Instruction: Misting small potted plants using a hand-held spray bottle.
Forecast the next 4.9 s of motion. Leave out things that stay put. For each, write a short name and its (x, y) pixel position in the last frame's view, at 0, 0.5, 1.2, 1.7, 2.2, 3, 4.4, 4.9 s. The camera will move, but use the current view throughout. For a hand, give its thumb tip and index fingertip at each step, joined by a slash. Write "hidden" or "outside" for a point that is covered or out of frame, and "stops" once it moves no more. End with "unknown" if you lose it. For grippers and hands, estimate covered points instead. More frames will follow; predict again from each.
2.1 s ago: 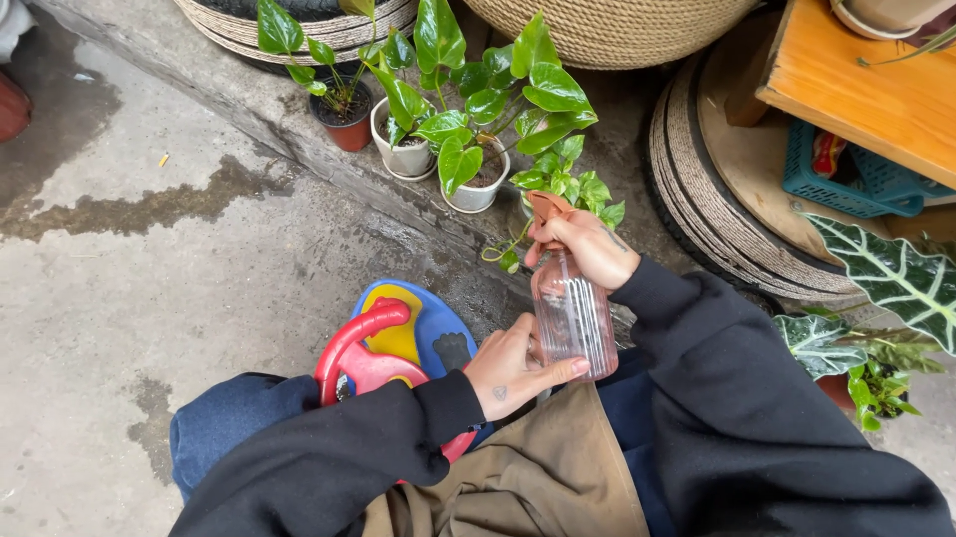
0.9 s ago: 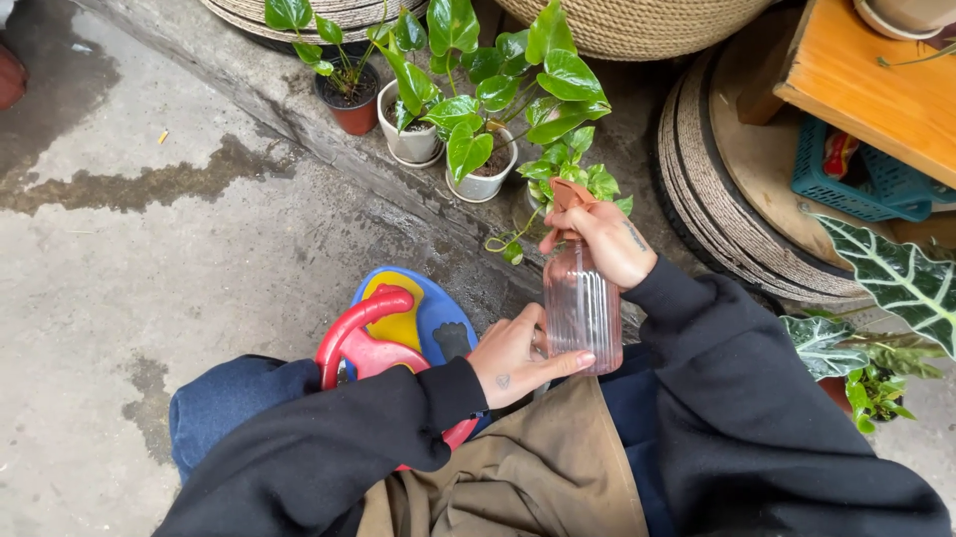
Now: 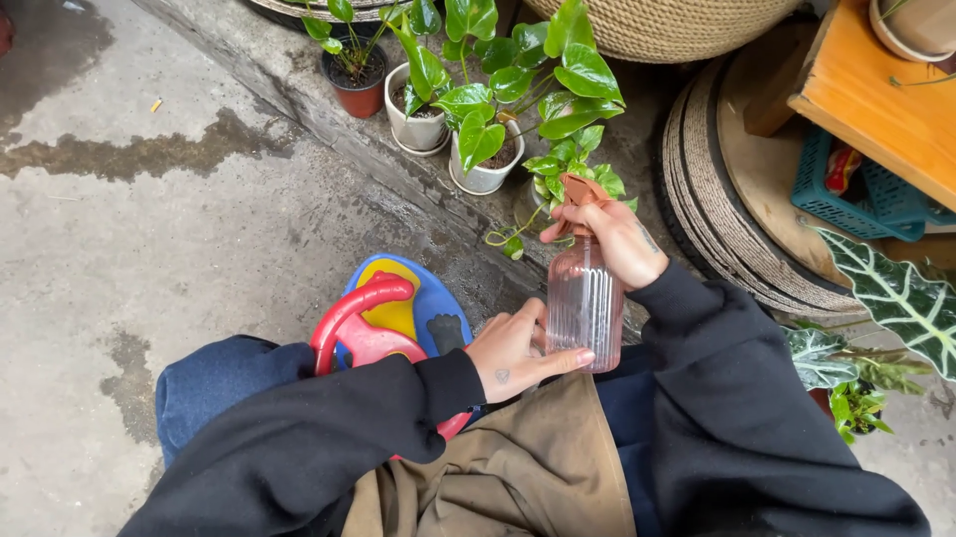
pink spray bottle: (584, 295) (584, 292) (583, 294) (586, 297) (586, 297) (583, 292) (560, 319) (559, 321)
right hand: (554, 210)/(536, 227) (558, 205)/(548, 216) (547, 212)/(531, 226) (550, 212)/(534, 241) (547, 211)/(529, 231) (552, 212)/(536, 225) (517, 250)/(523, 247) (513, 254)/(523, 253)

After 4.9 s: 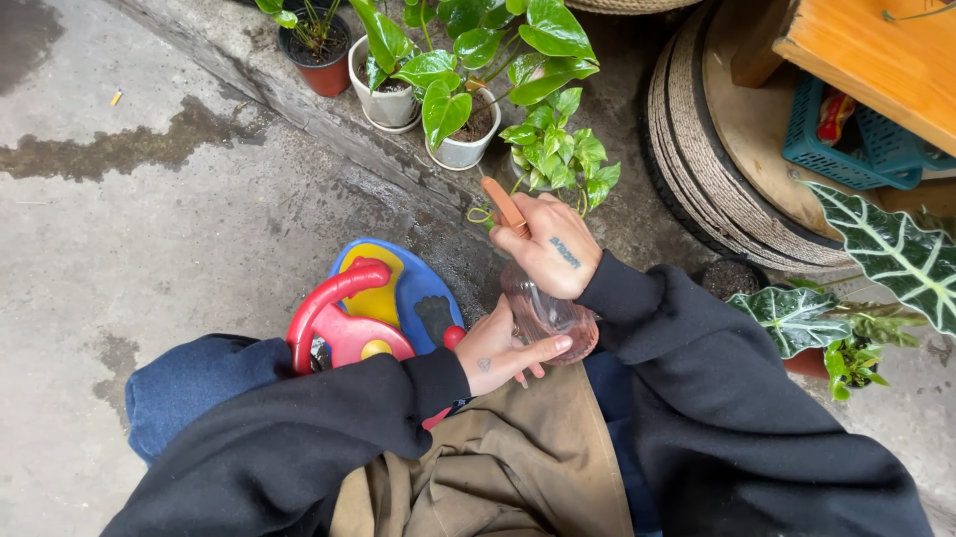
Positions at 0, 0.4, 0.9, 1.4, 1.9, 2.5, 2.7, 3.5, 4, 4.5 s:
pink spray bottle: (545, 298) (552, 292) (568, 280) (564, 265) (574, 236) (575, 211) (573, 217) (579, 230) (582, 232) (591, 231)
left hand: (568, 343)/(533, 301) (571, 339)/(548, 305) (567, 346)/(537, 324) (563, 331)/(533, 310) (469, 246)/(465, 239) (281, 215)/(263, 210) (279, 249)/(267, 242) (321, 252)/(308, 242) stops
right hand: (494, 232)/(505, 231) (504, 216)/(488, 169) (523, 193)/(518, 207) (524, 177)/(511, 194) (526, 172)/(510, 169) (526, 166)/(528, 170) (544, 171)/(543, 178) (543, 175)/(543, 179) (548, 182)/(543, 180) (557, 195)/(565, 182)

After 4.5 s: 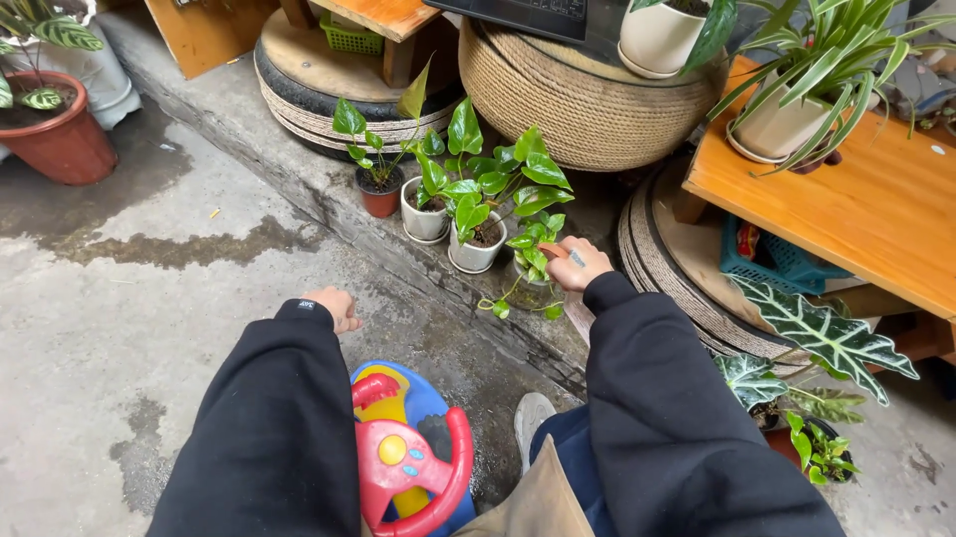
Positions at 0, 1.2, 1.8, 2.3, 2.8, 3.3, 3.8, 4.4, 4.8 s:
pink spray bottle: (577, 306) (578, 310) (567, 318) (575, 322) (593, 312) (603, 306) (590, 314) stops
right hand: (550, 276)/(556, 272) (557, 278)/(561, 283) (546, 282)/(546, 289) (541, 285)/(535, 280) (564, 279)/(561, 283) (575, 276)/(574, 282) (557, 283)/(561, 291) stops

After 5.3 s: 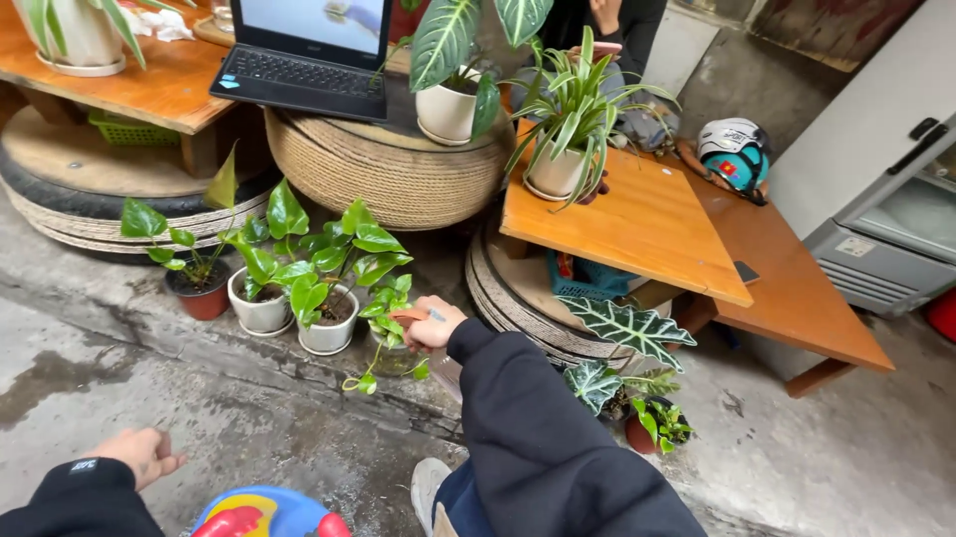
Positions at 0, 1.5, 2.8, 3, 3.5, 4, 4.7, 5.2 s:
pink spray bottle: (445, 367) (453, 367) (453, 367) (454, 367) (444, 374) (442, 374) (444, 368) (441, 344)
left hand: (191, 456)/(164, 465) (191, 459)/(173, 460) (196, 458)/(176, 454) (198, 452)/(177, 453) (196, 452)/(177, 453) (192, 452)/(176, 453) (189, 457)/(174, 457) (193, 450)/(180, 448)

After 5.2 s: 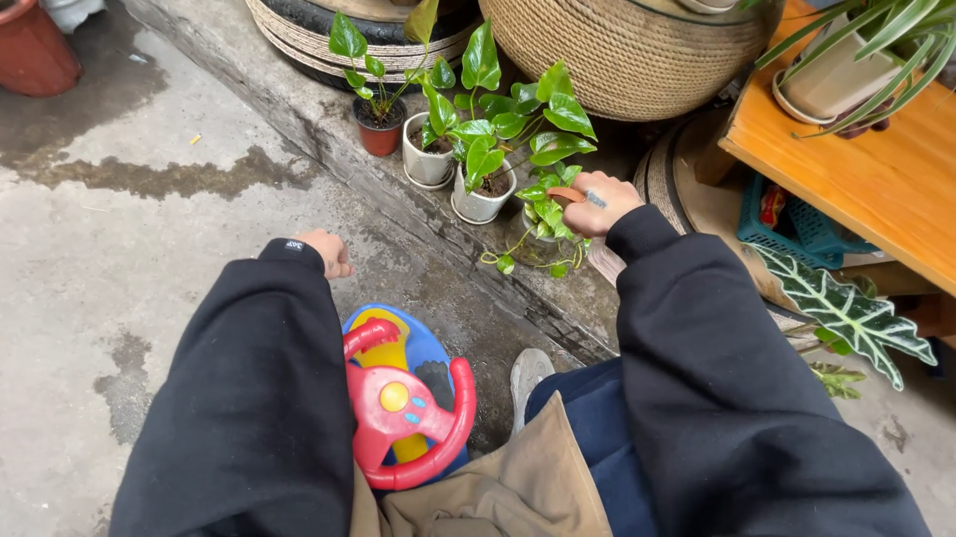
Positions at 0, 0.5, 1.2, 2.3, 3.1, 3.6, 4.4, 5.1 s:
pink spray bottle: (603, 255) (631, 241) (610, 261) (608, 271) (595, 274) (593, 277) (594, 282) (572, 282)
left hand: (352, 269)/(342, 263) (334, 253)/(326, 246) (358, 254)/(351, 246) (386, 294)/(379, 284) (390, 296)/(383, 280) (389, 294)/(381, 280) (390, 296)/(382, 282) (408, 292)/(399, 274)
right hand: (574, 223)/(579, 231) (584, 205)/(586, 212) (585, 216)/(575, 220) (579, 230)/(580, 241) (566, 231)/(561, 237) (564, 233)/(562, 241) (566, 237)/(563, 245) (540, 234)/(540, 243)

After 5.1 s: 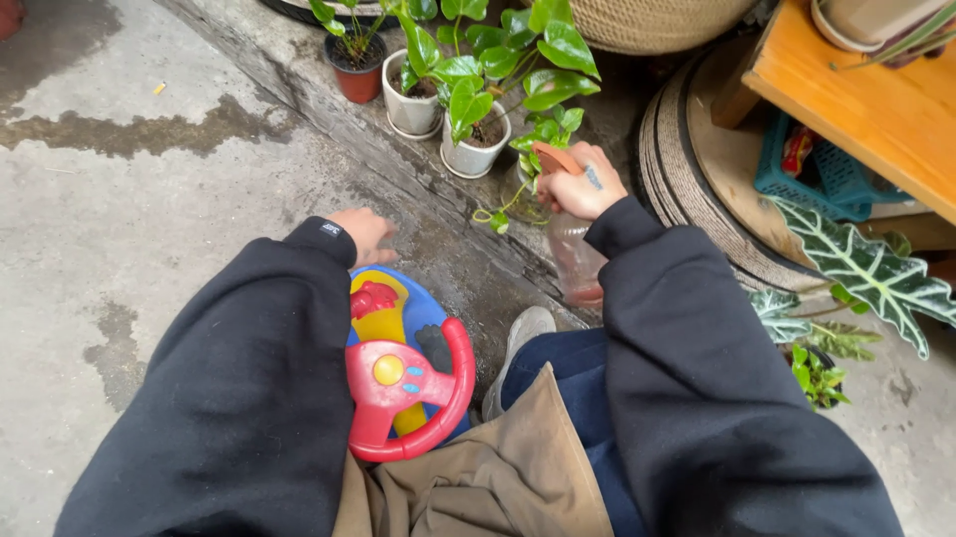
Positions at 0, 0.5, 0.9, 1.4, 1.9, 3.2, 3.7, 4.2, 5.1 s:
pink spray bottle: (574, 246) (461, 217) (371, 194) (346, 202) (344, 202) (308, 219) (310, 217) (324, 223) (272, 213)
small white pot with plant: (412, 98) (412, 98) (412, 98) (412, 98) (412, 98) (409, 84) (415, 88) (405, 80) (405, 80)
left hand: (398, 256)/(388, 236) (458, 213)/(422, 133) (397, 140)/(393, 126) (369, 162)/(373, 160) (370, 160)/(363, 161) (345, 173)/(327, 159) (351, 169)/(332, 156) (359, 172)/(341, 160) (304, 167)/(287, 142)
right hand: (538, 192)/(539, 202) (377, 131)/(384, 86) (423, 246)/(428, 233) (423, 354)/(439, 337) (435, 352)/(452, 334) (421, 112)/(435, 96) (406, 103)/(420, 110) (381, 115)/(384, 112) (357, 68)/(350, 95)

